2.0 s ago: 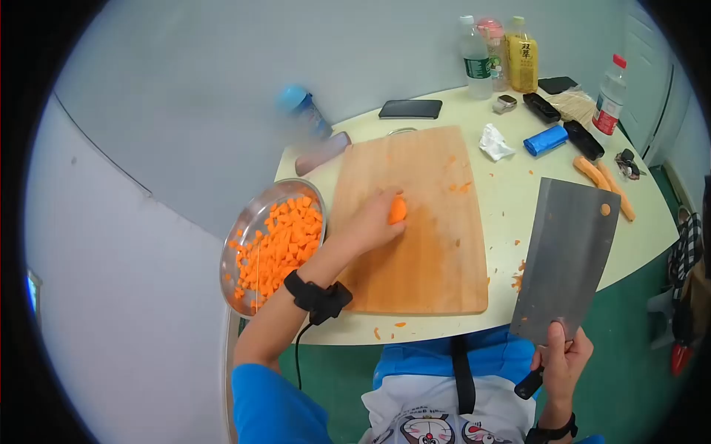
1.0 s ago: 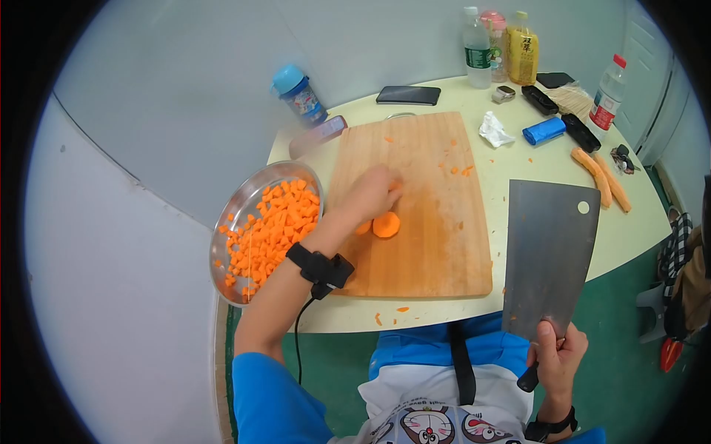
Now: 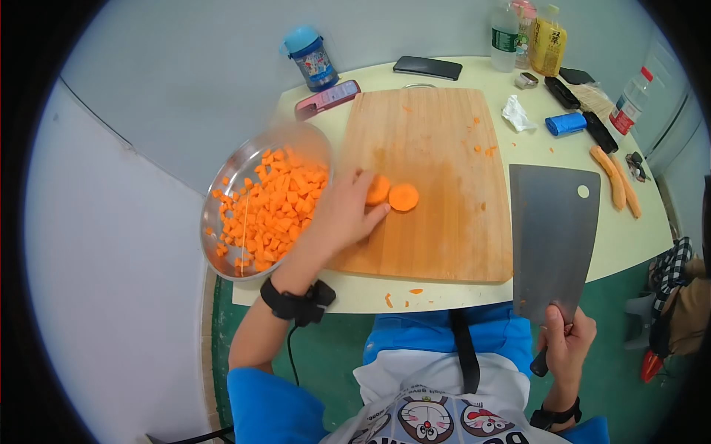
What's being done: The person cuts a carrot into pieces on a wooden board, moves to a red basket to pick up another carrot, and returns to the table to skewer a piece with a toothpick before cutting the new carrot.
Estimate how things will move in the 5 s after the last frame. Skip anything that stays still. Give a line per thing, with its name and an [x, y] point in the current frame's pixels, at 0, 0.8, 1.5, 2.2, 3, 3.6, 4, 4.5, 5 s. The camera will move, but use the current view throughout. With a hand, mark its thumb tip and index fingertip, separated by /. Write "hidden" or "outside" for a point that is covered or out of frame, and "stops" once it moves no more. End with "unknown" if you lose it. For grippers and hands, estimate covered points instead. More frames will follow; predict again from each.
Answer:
steel cleaver: [552, 242] [497, 231] [422, 250] [428, 246] [426, 245] [429, 242] [423, 243] [525, 182] [550, 212]
larger round carrot chunk: [378, 190] [419, 248] [417, 248] [417, 248] [417, 248] [417, 248] [417, 248] [419, 248] [428, 244]
left hand: [381, 207]/[372, 180] [415, 271]/[407, 234] [371, 202]/[392, 217] [377, 203]/[391, 222] [375, 201]/[392, 219] [373, 202]/[392, 217] [374, 197]/[393, 208] [401, 267]/[429, 225] [434, 269]/[439, 233]
right hand: [549, 307]/[545, 313] [542, 281]/[548, 281] [488, 284]/[508, 284] [491, 274]/[506, 274] [485, 273]/[504, 266] [483, 265]/[503, 264] [484, 272]/[504, 274] [569, 251]/[583, 261] [581, 266]/[589, 273]

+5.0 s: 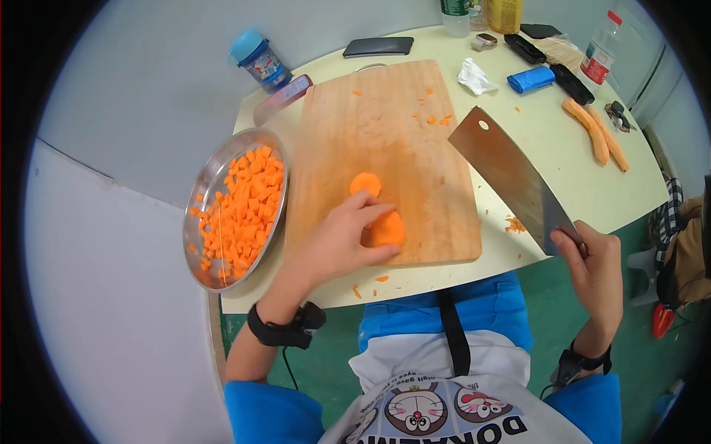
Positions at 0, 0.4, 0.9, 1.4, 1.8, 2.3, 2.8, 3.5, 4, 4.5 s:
steel cleaver: [513, 178] [495, 182] [445, 223] [443, 231] [442, 231] [442, 228] [443, 234] [440, 227] [436, 221] [443, 216]
larger round carrot chunk: [386, 230] [432, 224] stops
left hand: [392, 255]/[394, 216] [443, 237]/[416, 203] [326, 161]/[339, 137] [396, 163]/[413, 180] [396, 164]/[411, 183] [392, 165]/[410, 183] [394, 165]/[414, 180] [398, 168]/[419, 184] [397, 168]/[415, 181] [397, 156]/[420, 168]
right hand: [557, 235]/[569, 241] [544, 230]/[554, 237] [519, 264]/[537, 266] [524, 283]/[527, 274] [524, 282]/[526, 274] [522, 278]/[528, 275] [517, 282]/[528, 271] [511, 265]/[525, 257] [506, 262]/[523, 257] [511, 259]/[534, 259]

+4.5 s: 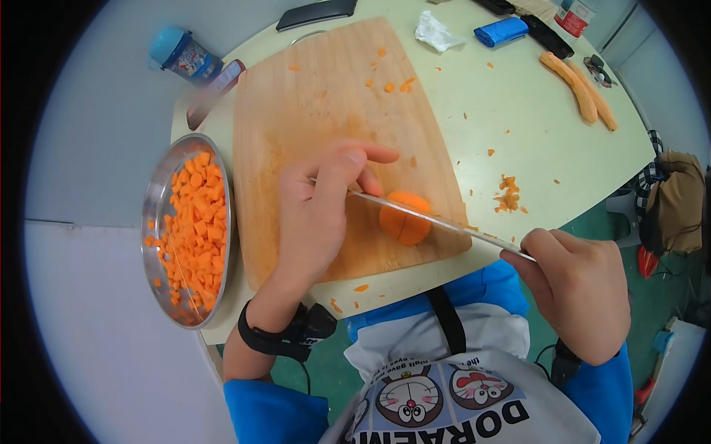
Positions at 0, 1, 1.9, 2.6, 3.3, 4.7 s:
steel cleaver: [424, 218] [417, 248] [420, 250] [426, 245] [533, 183] [521, 179]
larger round carrot chunk: [405, 218] [405, 218] [405, 218] [405, 218] [420, 221] hidden
left hand: [354, 153]/[387, 161] [353, 203]/[387, 195] [351, 206]/[387, 214] [279, 181]/[316, 149] [427, 230]/[411, 207] [403, 232]/[394, 235]
right hand: [514, 263]/[544, 264] [509, 304]/[521, 313] [520, 301]/[523, 298] [521, 291]/[536, 293] [573, 266]/[579, 271] [559, 250]/[563, 251]

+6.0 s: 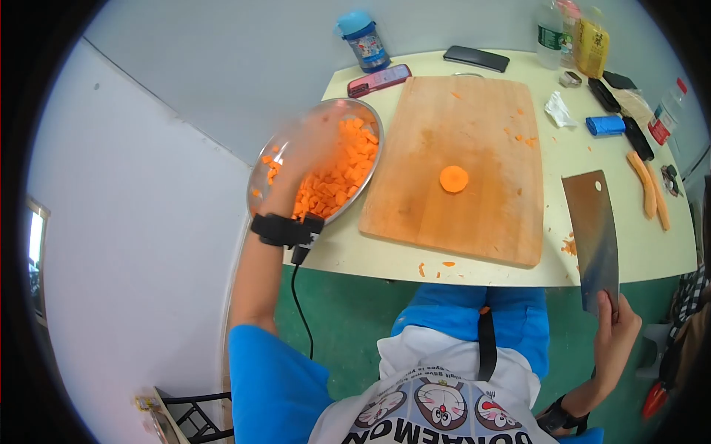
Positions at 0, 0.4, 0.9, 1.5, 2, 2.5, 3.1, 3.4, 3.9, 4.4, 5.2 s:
steel cleaver: [593, 239] [597, 241] [608, 246] [578, 227] [568, 222] [559, 214] [459, 235] [465, 233] [471, 235] [470, 238] [471, 243]
smaller round carrot chunk: [453, 179] [453, 179] [453, 179] [453, 179] [458, 181] [457, 220] [463, 225] stops
small diced carrot piece: [484, 310] [484, 310] [439, 272] [334, 187] hidden hidden hidden hidden hidden hidden hidden
left hand: [343, 112]/[337, 115] [469, 341]/[466, 337] [477, 312]/[480, 309] [361, 177]/[357, 170] [466, 199]/[468, 163] [459, 238]/[453, 201] [413, 188]/[420, 174] [420, 181]/[434, 194] [413, 180]/[428, 201] [412, 172]/[434, 196] [406, 166]/[427, 201]
right hand: [606, 291]/[607, 305] [605, 301]/[608, 312] [610, 306]/[611, 312] [593, 284]/[597, 291] [585, 282]/[590, 289] [583, 272]/[589, 278] [520, 264]/[533, 262] [528, 251]/[538, 245] [531, 256]/[538, 238] stops

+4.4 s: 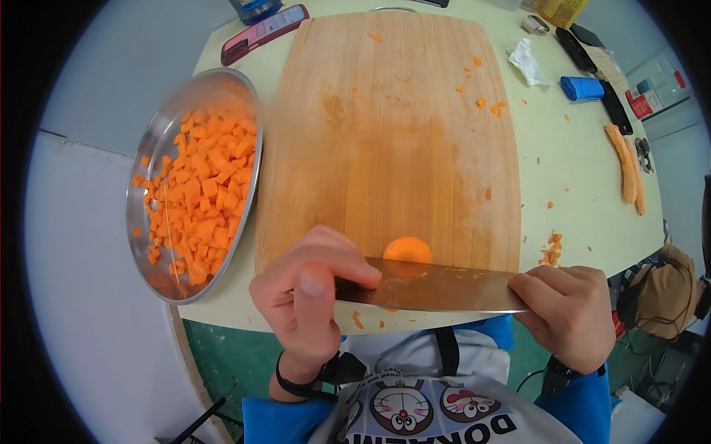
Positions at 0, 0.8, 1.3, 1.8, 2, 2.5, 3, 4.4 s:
steel cleaver: [424, 286] [425, 288] [438, 290] [424, 286] [418, 277] [419, 270] [520, 228] [517, 233]
left hand: [313, 269]/[365, 273] [298, 226]/[352, 269] [311, 221]/[359, 268] [296, 224]/[349, 258] [295, 220]/[345, 249] [301, 227]/[345, 250] [358, 292]/[336, 228] [427, 277]/[403, 245]
right hand: [513, 314]/[530, 299] [515, 313]/[531, 305] [514, 309]/[521, 286] [518, 303]/[528, 297] [510, 292]/[527, 287] [489, 301]/[522, 303] [584, 320]/[599, 319] [563, 299]/[574, 306]

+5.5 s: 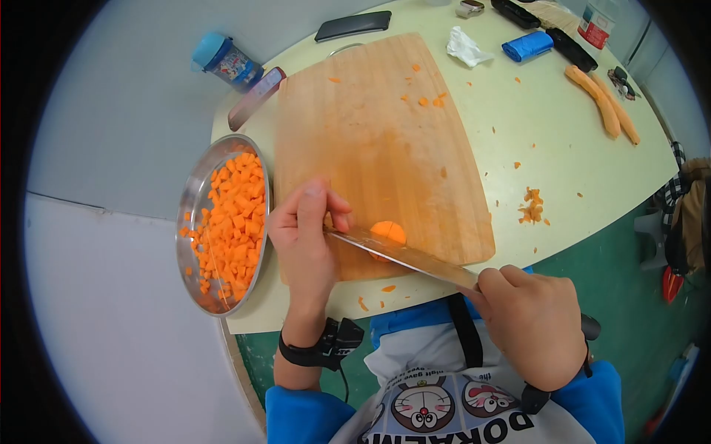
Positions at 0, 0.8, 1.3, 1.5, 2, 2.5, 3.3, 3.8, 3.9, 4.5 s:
steel cleaver: [400, 254] [399, 250] [404, 260] [403, 259] [401, 257] [396, 245] [443, 198] [398, 241] [385, 250] [387, 262]
left hand: [307, 181]/[340, 204] [317, 180]/[338, 173] [317, 195]/[335, 166] [317, 189]/[341, 168] [315, 198]/[344, 188] [317, 188]/[344, 181] [402, 260]/[357, 231] [301, 244]/[283, 219] [241, 250]/[257, 204] [298, 209]/[329, 210]
right hand: [491, 303]/[496, 299] [492, 298]/[494, 290] [483, 292]/[491, 277] [487, 296]/[489, 272] [486, 293]/[486, 271] [486, 282]/[495, 278] [526, 259]/[548, 268] [488, 281]/[517, 287] [474, 290]/[504, 294] [472, 308]/[485, 310]

